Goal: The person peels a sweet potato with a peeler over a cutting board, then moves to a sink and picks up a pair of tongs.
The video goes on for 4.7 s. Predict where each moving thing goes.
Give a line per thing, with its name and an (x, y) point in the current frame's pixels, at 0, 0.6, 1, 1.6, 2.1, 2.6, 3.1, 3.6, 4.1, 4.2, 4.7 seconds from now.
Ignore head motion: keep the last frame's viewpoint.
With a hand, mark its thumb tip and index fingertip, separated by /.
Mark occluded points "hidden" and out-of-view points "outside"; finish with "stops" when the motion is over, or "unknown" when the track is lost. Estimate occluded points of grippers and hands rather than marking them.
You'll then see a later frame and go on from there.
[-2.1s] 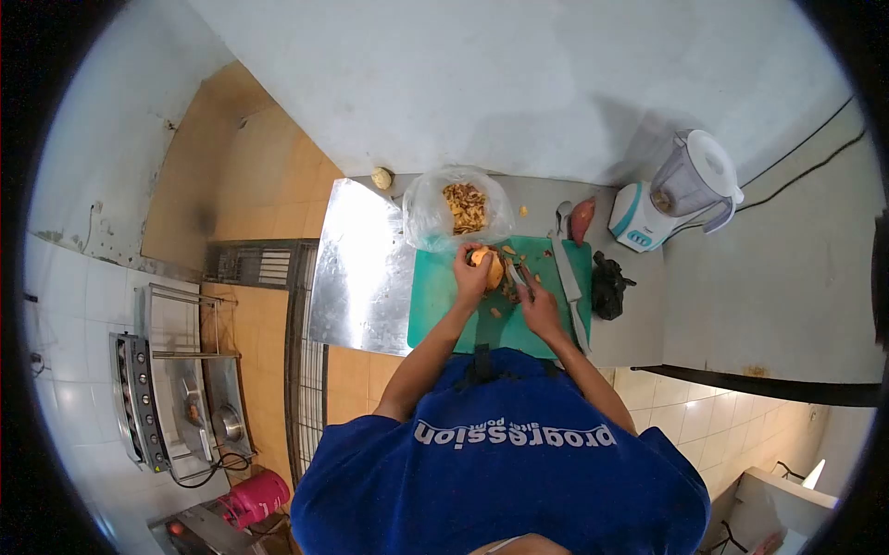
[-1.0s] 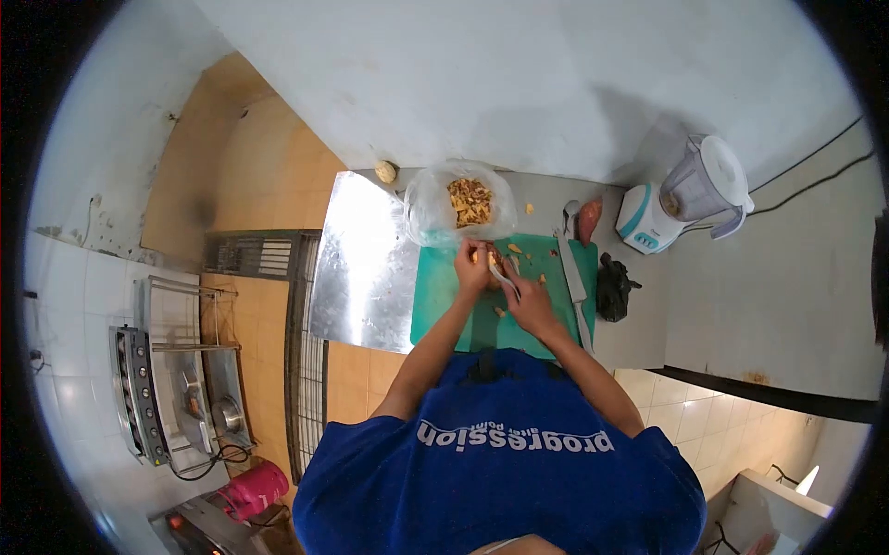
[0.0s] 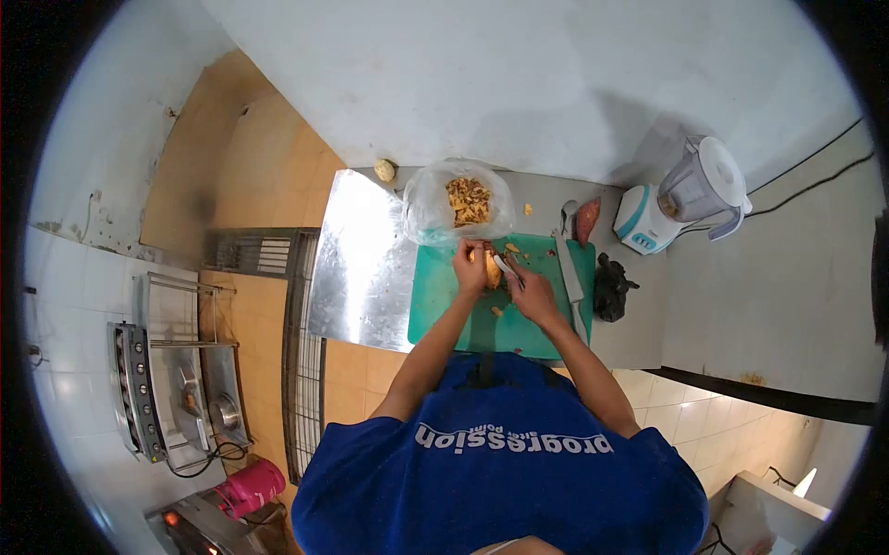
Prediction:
white Y-shaped peeler: (506, 268) (500, 269) (512, 275) (508, 275) (507, 293) (491, 316) (484, 281) (480, 274) (497, 270) (494, 265) (501, 284)
left hand: (480, 239)/(482, 244) (479, 238)/(481, 243) (480, 238)/(479, 242) (482, 236)/(480, 239) (482, 236)/(480, 240) (479, 238)/(477, 241) (455, 249)/(467, 243) (465, 243)/(479, 240) (488, 225)/(496, 230) (485, 226)/(493, 230) (474, 232)/(483, 238)
right hand: (507, 273)/(508, 253) (501, 275)/(504, 257) (511, 279)/(513, 263) (510, 277)/(514, 262) (509, 297)/(513, 281) (497, 312)/(502, 297) (482, 286)/(486, 268) (480, 276)/(483, 258) (497, 275)/(503, 256) (495, 269)/(499, 249) (498, 295)/(501, 272)

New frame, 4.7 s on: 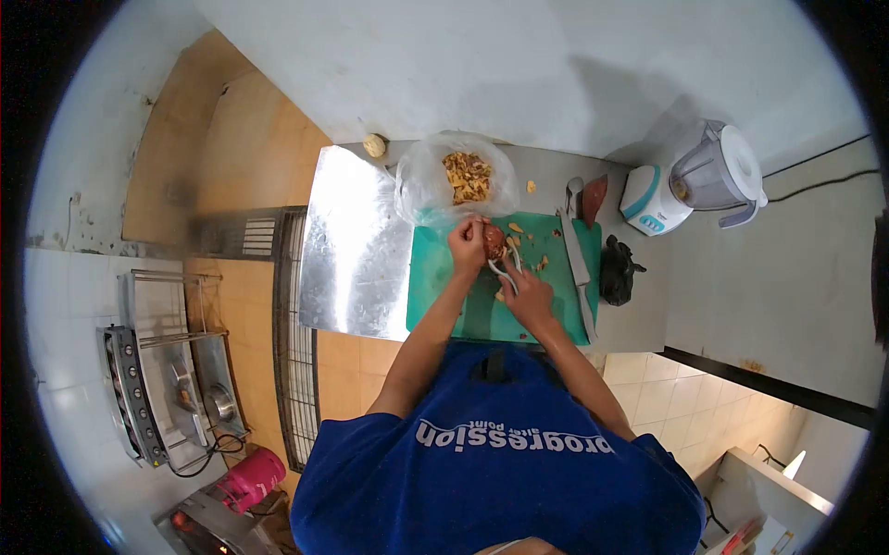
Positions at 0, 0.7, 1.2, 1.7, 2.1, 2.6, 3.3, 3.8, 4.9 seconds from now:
white Y-shaped peeler: (506, 268) (506, 293) (504, 273) (512, 202) (486, 191) (502, 186) (493, 196) (486, 207) (468, 194)
metal spoon: (572, 194) (572, 194) (572, 194) (572, 194) (572, 194) (572, 194) (572, 194) (572, 194) (497, 186)
left hand: (476, 212)/(485, 218) (477, 210)/(484, 215) (480, 202)/(486, 208) (480, 221)/(485, 223) (438, 218)/(423, 220) (448, 209)/(448, 206) (462, 212)/(426, 197) (489, 218)/(499, 213) (467, 199)/(474, 194)
right hand: (502, 279)/(505, 255) (505, 294)/(506, 270) (502, 276)/(504, 251) (509, 205)/(516, 184) (495, 193)/(501, 181) (502, 189)/(506, 182) (505, 200)/(494, 199) (580, 192)/(576, 187) (514, 218)/(507, 185)

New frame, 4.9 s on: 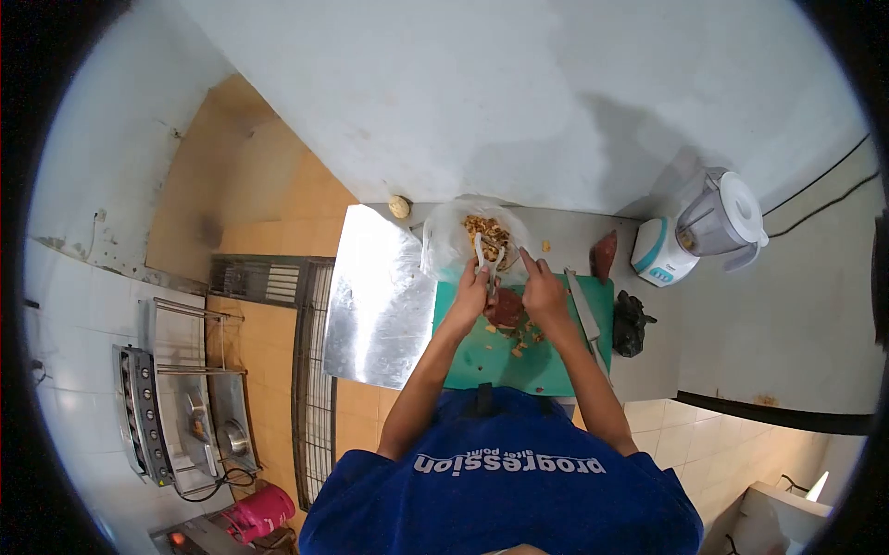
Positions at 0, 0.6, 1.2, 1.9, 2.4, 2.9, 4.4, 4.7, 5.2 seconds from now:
white Y-shaped peeler: (488, 258) (487, 262) (484, 249) (481, 254) (492, 272) (530, 286) (516, 326) (528, 344) (524, 334)
metal spoon: (514, 250) (520, 256) (494, 238) (521, 234) (579, 257) (587, 270) stops
left hand: (486, 263)/(492, 258) (484, 271)/(481, 262) (482, 258)/(478, 251) (474, 262)/(475, 254) (483, 275)/(490, 274) (514, 294)/(512, 291) (496, 288)/(501, 285) stops
right hand: (530, 279)/(523, 249) (537, 263)/(534, 238) (517, 256)/(517, 233) (522, 267)/(528, 236) (588, 268)/(591, 249) (518, 298)/(513, 282) (515, 339)/(517, 312) (527, 352)/(528, 327) (523, 345)/(526, 320)

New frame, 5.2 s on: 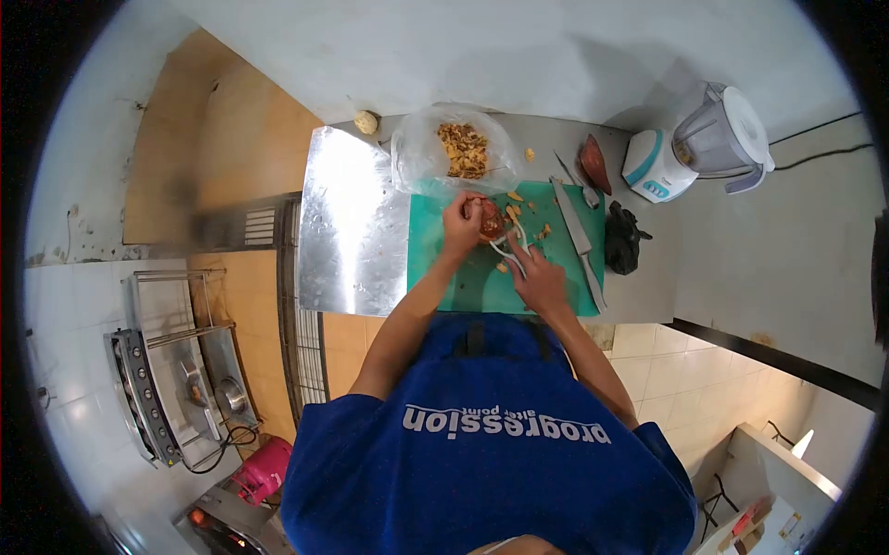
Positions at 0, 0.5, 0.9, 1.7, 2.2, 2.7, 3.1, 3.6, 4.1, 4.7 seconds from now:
white Y-shaped peeler: (508, 247) (505, 244) (506, 267) (506, 237) (506, 233) (474, 178) (467, 183) (457, 173) (468, 160) (473, 154)
metal spoon: (576, 180) (576, 180) (576, 180) (576, 180) (576, 180) (576, 180) (567, 171) (492, 167) (499, 165) (491, 159)
left hand: (479, 196)/(481, 195) (476, 194)/(481, 193) (472, 191)/(478, 191) (479, 200)/(484, 199) (483, 207)/(487, 202) (487, 180)/(489, 164) (467, 171)/(472, 162) (460, 177)/(449, 166) (471, 166)/(458, 155) (468, 159)/(458, 148)
right hand: (508, 260)/(509, 231) (506, 259)/(505, 230) (508, 277)/(505, 251) (501, 246)/(520, 208) (503, 246)/(522, 207) (484, 214)/(492, 169) (580, 177)/(582, 169) (522, 180)/(507, 163) (508, 181)/(510, 153) (506, 184)/(511, 150)

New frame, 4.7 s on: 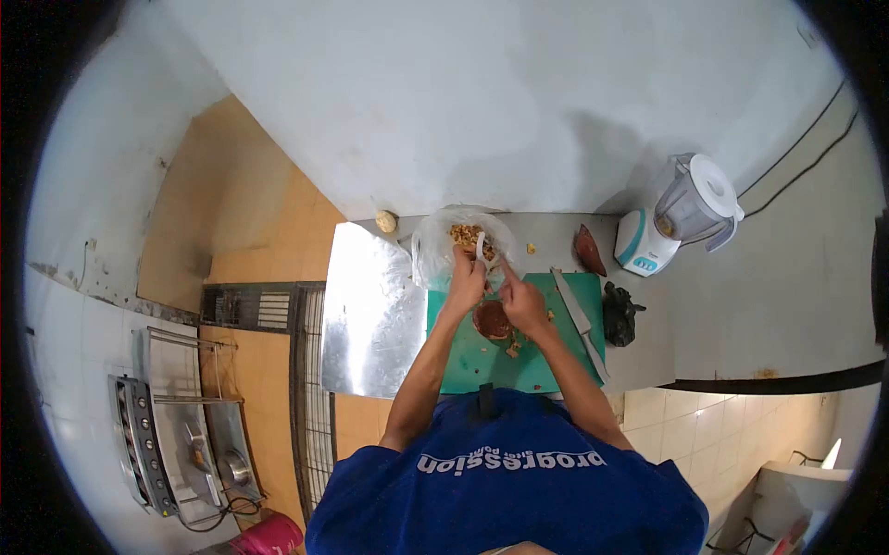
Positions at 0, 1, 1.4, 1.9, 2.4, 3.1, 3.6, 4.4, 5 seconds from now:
white Y-shaped peeler: (483, 253) (529, 308) (518, 331) (519, 328) (511, 332) (526, 312) (519, 314) (512, 320) (524, 316)
metal spoon: (499, 257) (572, 287) stops
left hand: (480, 257)/(471, 248) (487, 314)/(488, 290) (501, 310)/(500, 304) (493, 306)/(491, 295) (492, 302)/(491, 295) (507, 316)/(491, 292) (487, 292)/(478, 287) (486, 290)/(475, 286) (503, 302)/(506, 291)
right hand: (512, 277)/(515, 247) (527, 310)/(526, 289) (521, 328)/(524, 302) (519, 338)/(521, 308) (510, 338)/(510, 312) (526, 317)/(528, 296) (520, 318)/(521, 299) (510, 326)/(510, 303) unknown

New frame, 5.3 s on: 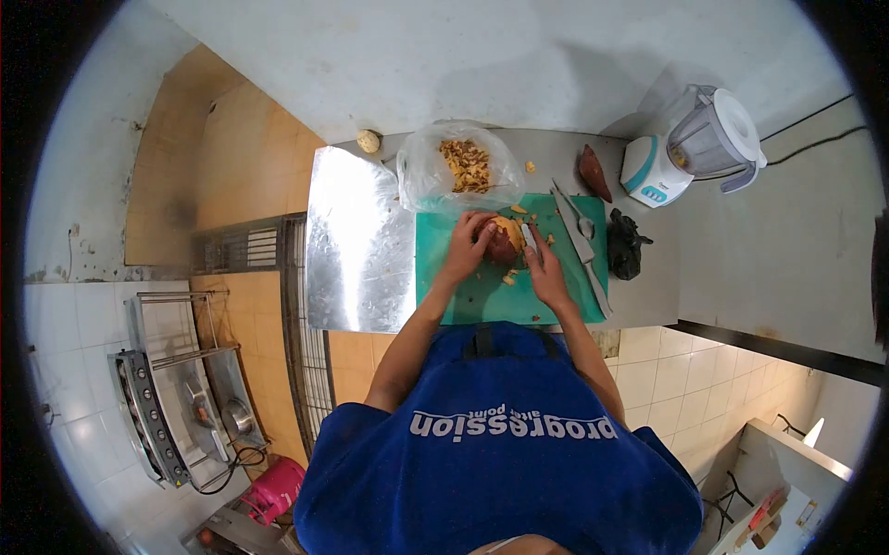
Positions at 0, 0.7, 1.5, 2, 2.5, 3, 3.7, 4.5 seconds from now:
partly peeled round sweet potato: (503, 241) (499, 238) (423, 241) (432, 239) (434, 245) (425, 253) (389, 252) (381, 251)
white Y-shaped peeler: (529, 239) (510, 244) (540, 242) (554, 248) (554, 252) (574, 212) (570, 226) (570, 226)
left hand: (493, 222)/(495, 213) (487, 210)/(490, 211) (395, 228)/(430, 215) (414, 219)/(428, 213) (444, 235)/(429, 225) (434, 243)/(417, 232) (392, 241)/(381, 230) (459, 254)/(457, 241)
right hand: (527, 245)/(531, 220) (509, 249)/(511, 222) (540, 253)/(543, 227) (553, 258)/(554, 233) (556, 263)/(556, 240) (578, 229)/(573, 203) (499, 233)/(513, 206) (490, 235)/(496, 208)

